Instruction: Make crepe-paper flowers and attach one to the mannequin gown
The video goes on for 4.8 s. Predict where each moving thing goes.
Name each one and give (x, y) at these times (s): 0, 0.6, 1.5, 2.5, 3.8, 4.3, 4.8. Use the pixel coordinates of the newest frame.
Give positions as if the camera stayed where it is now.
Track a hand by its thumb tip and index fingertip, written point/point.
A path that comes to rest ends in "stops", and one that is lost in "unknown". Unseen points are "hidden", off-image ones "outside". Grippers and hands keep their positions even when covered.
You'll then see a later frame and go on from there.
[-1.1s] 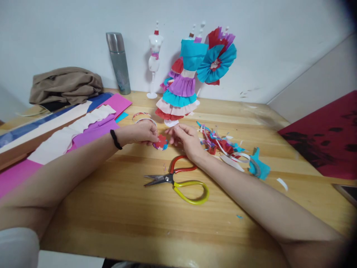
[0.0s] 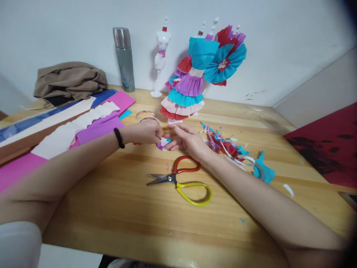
purple and blue pleated paper rosette: (163, 144) (167, 141) (164, 140) (166, 139) (168, 133) stops
small pale pink paper flower: (163, 141) (168, 139) (165, 138) (166, 137) (172, 131) stops
left hand: (157, 142)/(158, 143) (162, 140)/(159, 139) (160, 134)/(161, 135) (165, 129)/(165, 130) (173, 136)/(175, 130) stops
right hand: (170, 125)/(168, 128) (175, 123)/(174, 123) (169, 137)/(170, 126) (168, 136)/(170, 124) (170, 132)/(173, 123) stops

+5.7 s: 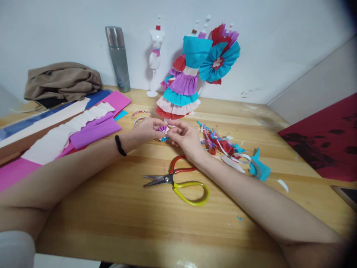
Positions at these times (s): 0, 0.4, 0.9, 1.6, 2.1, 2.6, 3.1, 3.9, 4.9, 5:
left hand: (168, 137)/(168, 132) (168, 128)/(166, 134) (169, 129)/(166, 136) (167, 120)/(170, 129) (168, 122)/(170, 127) (171, 131)/(171, 132) (171, 131)/(172, 132) (169, 134)/(171, 133) (165, 129)/(167, 128) (165, 129)/(167, 128)
right hand: (165, 132)/(168, 125) (166, 132)/(168, 125) (166, 133)/(168, 121) (168, 136)/(165, 120) (171, 133)/(164, 122) (173, 131)/(166, 121) (169, 130)/(172, 121) (170, 129)/(173, 123) (170, 132)/(170, 135) (168, 131)/(170, 136)

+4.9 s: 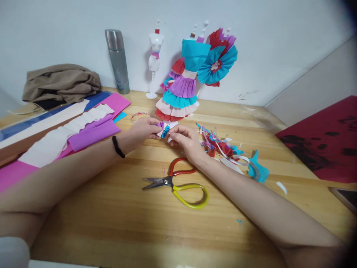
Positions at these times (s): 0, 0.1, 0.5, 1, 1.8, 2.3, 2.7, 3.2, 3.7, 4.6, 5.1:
red paper flower cutout: hidden hidden hidden hidden hidden hidden (133, 144) (133, 144) (138, 144) (171, 130) (168, 133)
purple and blue pleated paper rosette: (163, 130) (163, 131) (164, 131) (165, 133) (165, 134) (161, 130) (158, 123) (151, 110) (151, 110) (162, 127) (163, 128)
small pale pink paper flower: (170, 138) (168, 137) (167, 139) (168, 140) (167, 142) (161, 145) stops
left hand: (164, 131)/(166, 130) (164, 131)/(167, 130) (164, 131)/(167, 131) (167, 133)/(169, 133) (165, 138)/(170, 134) (161, 134)/(167, 130) (161, 127)/(159, 127) (152, 115)/(155, 111) (152, 114)/(155, 110) (160, 133)/(163, 132) (164, 134)/(169, 132)
right hand: (169, 134)/(169, 137) (167, 134)/(169, 138) (166, 133)/(172, 141) (168, 134)/(172, 141) (166, 134)/(172, 141) (163, 138)/(169, 142) (162, 141)/(166, 143) (141, 144)/(137, 143) (140, 143)/(141, 145) (167, 134)/(170, 128) (166, 134)/(173, 129)

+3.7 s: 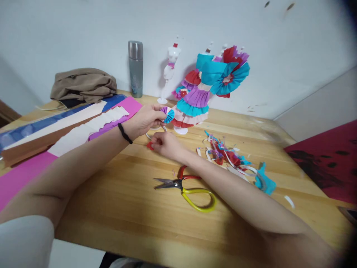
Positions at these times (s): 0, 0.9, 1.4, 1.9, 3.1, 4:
red paper flower cutout: (151, 145) (185, 136) (181, 138) stops
purple and blue pleated paper rosette: (167, 115) (176, 132) (176, 133) (177, 134) stops
left hand: (168, 119)/(171, 116) (174, 138)/(178, 137) (177, 138)/(182, 137) (182, 141)/(183, 139) stops
right hand: (152, 145)/(153, 147) (181, 139)/(184, 134) (179, 139)/(187, 135) (181, 137)/(185, 136) (180, 138)/(181, 127) (181, 139)/(180, 129)

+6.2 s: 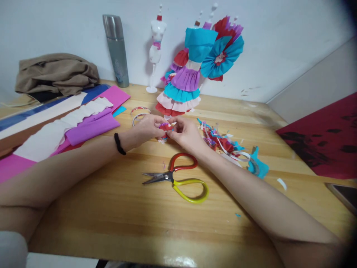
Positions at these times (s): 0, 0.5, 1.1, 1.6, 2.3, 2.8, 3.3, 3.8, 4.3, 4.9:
small pale pink paper flower: (162, 140) (162, 140) (165, 140) (167, 130) (168, 129) (167, 131) (166, 131) (167, 128) stops
left hand: (167, 136)/(171, 132) (161, 126)/(167, 122) (164, 131)/(165, 130) (165, 134)/(168, 132) (170, 131)/(170, 132) (171, 133)/(171, 132) (170, 132)/(172, 130) (168, 125)/(172, 123) (170, 126)/(169, 128) (167, 124)/(167, 127)
right hand: (167, 132)/(166, 126) (170, 127)/(170, 127) (162, 140)/(170, 141) (167, 129)/(173, 131) (167, 130)/(173, 132) (168, 131)/(174, 132) (168, 129)/(172, 125) (166, 129)/(172, 130) (167, 126)/(173, 127) (166, 125)/(173, 129)

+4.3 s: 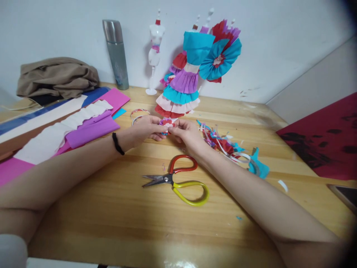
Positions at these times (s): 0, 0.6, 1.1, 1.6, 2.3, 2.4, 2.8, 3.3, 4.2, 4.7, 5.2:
red paper flower cutout: (166, 125) (166, 127) (163, 135) (152, 142) (146, 141) (145, 140) (147, 141) (146, 141) (152, 150) stops
purple and blue pleated paper rosette: (165, 127) (164, 129) (162, 136) (150, 143) (145, 142) (144, 141) (145, 143) (145, 142) (151, 151) stops
small pale pink paper flower: (168, 127) (166, 129) (163, 136) (152, 142) (147, 141) (145, 141) (147, 142) (146, 141) (152, 150) stops
left hand: (170, 128)/(168, 130) (166, 126)/(167, 129) (164, 138)/(163, 141) (153, 131)/(150, 138) (141, 131)/(140, 135) (139, 133)/(139, 137) (144, 141)/(141, 142) (145, 139)/(137, 138) (149, 143)/(144, 142) (146, 141)/(144, 141) (152, 146)/(140, 147)
right hand: (166, 128)/(172, 129) (165, 127)/(172, 131) (170, 119)/(174, 130) (163, 131)/(168, 135) (151, 141)/(150, 141) (148, 142)/(148, 141) (150, 145)/(148, 144) (155, 143)/(155, 144) (152, 145)/(151, 143) (155, 143)/(153, 145) (155, 146)/(156, 147)

